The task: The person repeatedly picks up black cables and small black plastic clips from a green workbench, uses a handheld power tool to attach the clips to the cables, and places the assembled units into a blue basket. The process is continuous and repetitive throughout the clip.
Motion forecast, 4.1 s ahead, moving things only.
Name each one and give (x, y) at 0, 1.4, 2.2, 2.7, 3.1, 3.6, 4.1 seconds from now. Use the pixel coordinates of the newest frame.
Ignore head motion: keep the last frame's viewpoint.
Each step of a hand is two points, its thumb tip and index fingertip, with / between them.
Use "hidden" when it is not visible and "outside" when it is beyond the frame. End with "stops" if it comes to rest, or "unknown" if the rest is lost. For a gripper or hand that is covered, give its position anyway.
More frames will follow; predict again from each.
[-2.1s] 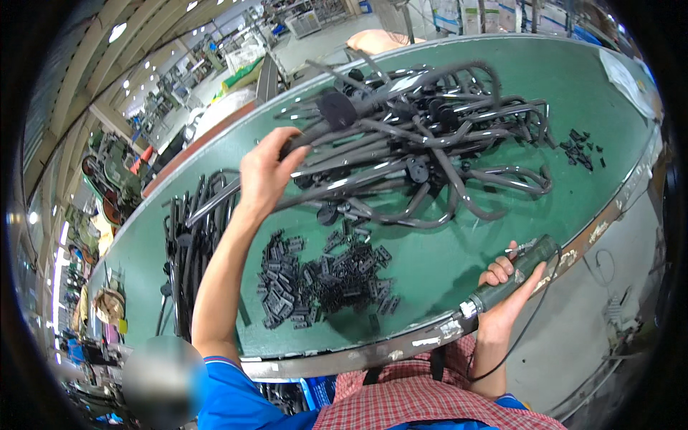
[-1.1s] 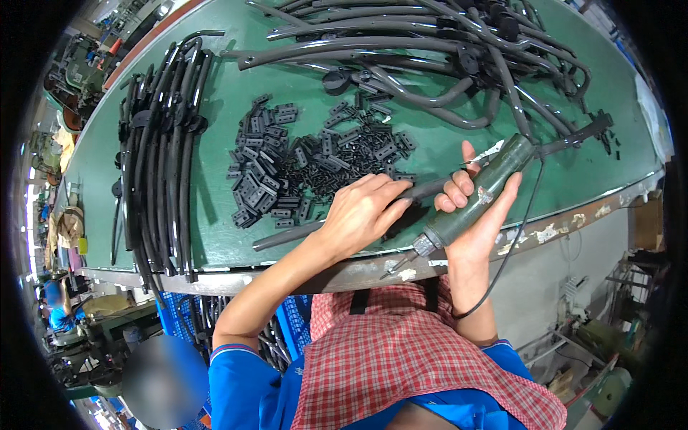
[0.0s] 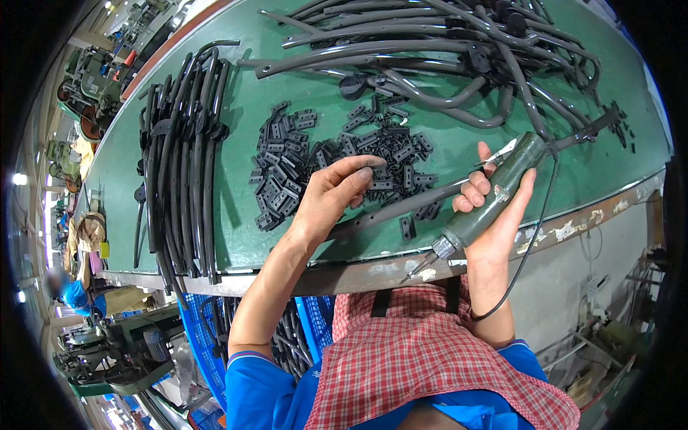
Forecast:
green electric screwdriver: (492, 196) (483, 199) (433, 201) (399, 162) (363, 140) (423, 152) (437, 176)
curved dark tube with round hinge: (441, 193) (424, 200) (401, 212) (394, 216) (385, 217) (403, 209) (388, 212)
small black plastic clip: hidden (349, 230) (374, 221) (377, 223) (371, 218) stops
left hand: (368, 170)/(379, 165) (347, 239)/(344, 221) (370, 235)/(367, 215) (373, 236)/(367, 218) (369, 231)/(365, 213) (368, 229)/(360, 208) (362, 225)/(360, 211)
right hand: (534, 172)/(487, 154) (524, 169)/(476, 152) (502, 278)/(410, 96) (483, 201)/(361, 98) (400, 183)/(315, 126) (488, 169)/(394, 81) (536, 202)/(428, 77)

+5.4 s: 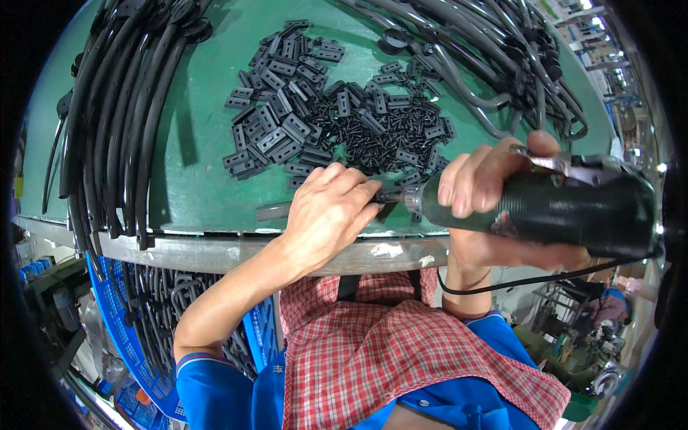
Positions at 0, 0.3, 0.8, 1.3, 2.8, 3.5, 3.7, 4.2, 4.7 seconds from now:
green electric screwdriver: (532, 204) (531, 207) (527, 137) (536, 246) (522, 210) (583, 266) (596, 287) (585, 294) (553, 233)
curved dark tube with round hinge: (396, 196) (380, 199) (480, 189) (503, 176) hidden hidden hidden hidden hidden
curved dark tube with round hinge: hidden hidden hidden hidden (506, 60) (570, 116) (606, 143) (617, 192) (507, 191)
left hand: (372, 208)/(374, 185) (375, 212)/(377, 188) (369, 203)/(368, 183) (363, 215)/(391, 178) (498, 8)/(514, 11) (507, 45)/(519, 34) (533, 65)/(558, 63) (569, 101)/(590, 77) (423, 206)/(408, 193)
right hand: (578, 288)/(540, 112) (493, 248)/(410, 127) (563, 218)/(408, 93) (566, 251)/(551, 210) (543, 215)/(527, 182) (594, 284)/(601, 252) (602, 308)/(616, 276) (596, 310)/(605, 285) (580, 239)/(558, 192)

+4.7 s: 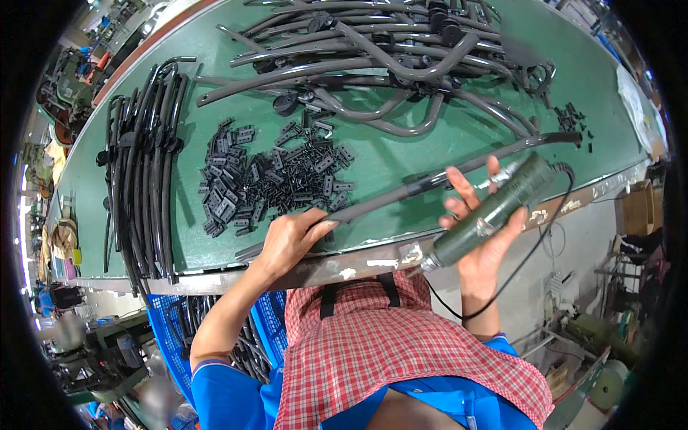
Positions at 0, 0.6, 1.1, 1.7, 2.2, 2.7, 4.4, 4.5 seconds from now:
green electric screwdriver: (491, 213) (429, 187) (425, 189) (377, 154) (401, 160) (406, 180) (284, 203) (283, 202)
curved dark tube with round hinge: (417, 187) (332, 209) (332, 209) (332, 209) (332, 209) (332, 209) (330, 214) (327, 214)
left hand: (333, 227)/(326, 219) (294, 190)/(295, 180) (310, 176)/(305, 167) (310, 214)/(306, 203) (318, 222)/(308, 198) (254, 173)/(252, 159) (330, 231)/(324, 219) (330, 231)/(323, 218)
right hand: (533, 207)/(489, 161) (460, 165)/(425, 146) (459, 164)/(415, 147) (454, 156)/(378, 76) (459, 144)/(404, 103) (450, 161)/(402, 135) (286, 220)/(271, 166) (285, 219)/(270, 169)

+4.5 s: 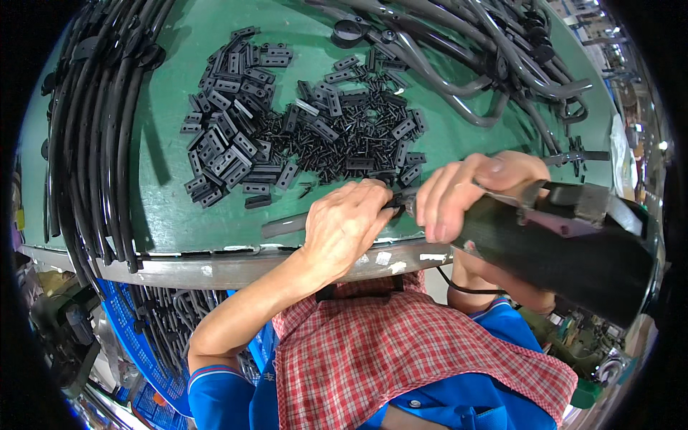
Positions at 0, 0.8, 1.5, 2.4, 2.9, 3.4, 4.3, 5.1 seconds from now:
green electric screwdriver: (532, 239) (475, 193) (504, 193) (536, 205) (532, 213) (543, 238) (548, 214) (513, 213)
curved dark tube with round hinge: (404, 199) (404, 203) (404, 203) (404, 203) (404, 203) (421, 195) (386, 207) hidden
small black plastic clip: (393, 201) hidden hidden hidden hidden (383, 207) (378, 206) hidden
left hand: (387, 214)/(384, 198) (357, 137)/(353, 132) (362, 174)/(364, 164) (366, 178)/(379, 177) (373, 184)/(389, 179) (372, 224)/(374, 197) (372, 221)/(370, 199) (44, 166)/(38, 153)
right hand: (502, 254)/(472, 153) (513, 177)/(458, 150) (567, 202)/(519, 130) (590, 251)/(580, 140) (585, 258)/(580, 149) (581, 309)/(563, 152) (564, 261)/(432, 141) (536, 216)/(524, 181)

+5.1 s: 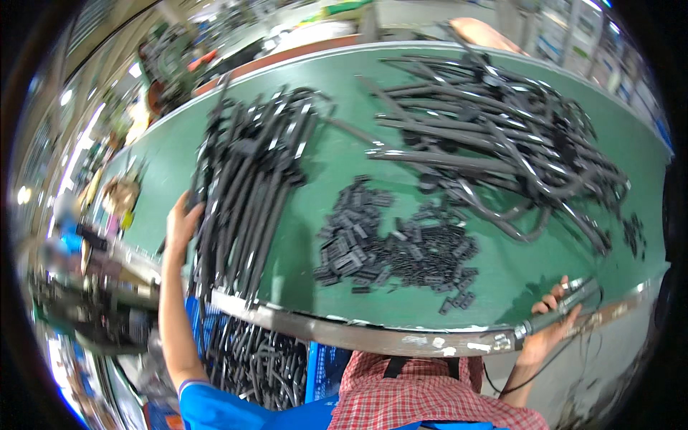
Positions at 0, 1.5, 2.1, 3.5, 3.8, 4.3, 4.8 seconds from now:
green electric screwdriver: (557, 310) (542, 300) (568, 364) (537, 281) (531, 259) (541, 272) (539, 277)
curved dark tube with round hinge: hidden (466, 272) (478, 350) (467, 300) stops
left hand: (198, 207)/(193, 195) (373, 287)/(377, 275) (356, 339)/(364, 320) (439, 268)/(438, 259) (444, 267)/(435, 264) (440, 265)/(442, 268) (441, 264)/(443, 273)
right hand: (577, 307)/(567, 279) (570, 286)/(547, 264) (585, 376)/(585, 331) (573, 272)/(537, 234) (574, 253)/(544, 207) (589, 305)/(570, 213) (589, 311)/(570, 217)

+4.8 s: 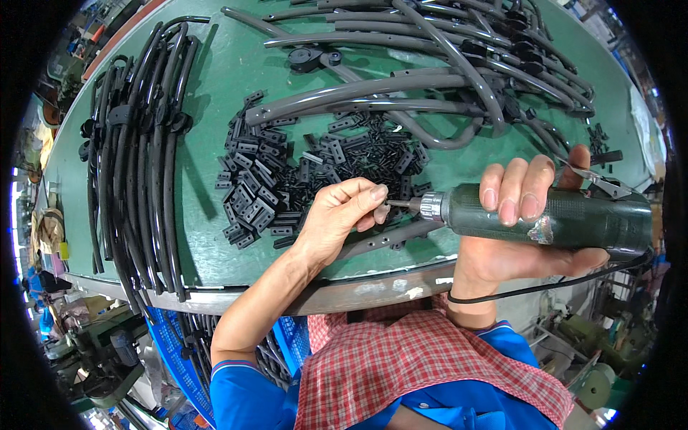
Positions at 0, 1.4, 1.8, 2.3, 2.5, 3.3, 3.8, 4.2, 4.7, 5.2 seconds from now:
green electric screwdriver: (537, 217) (480, 221) (480, 222) (530, 241) (514, 259) (483, 213) (476, 216) (525, 209) (518, 208) (488, 257)
curved dark tube with round hinge: (425, 227) (425, 227) (426, 221) (420, 222) (409, 228) (432, 223) (432, 223) (432, 223) (432, 223) (393, 232)
left hand: (380, 191)/(385, 201) (275, 202)/(260, 193) (388, 245)/(378, 231) (387, 245)/(379, 228) (389, 245)/(380, 228) (361, 224)/(356, 200) (364, 191)/(359, 181) (372, 237)/(370, 228) (376, 250)/(381, 225) (367, 252)/(368, 228)
right hand: (607, 274)/(583, 133) (525, 201)/(480, 171) (523, 202)/(476, 174) (594, 282)/(545, 146) (574, 324)/(506, 139) (520, 195)/(468, 170) (507, 197)/(457, 180) (591, 231)/(537, 138) (589, 226)/(531, 129) (551, 317)/(480, 149)

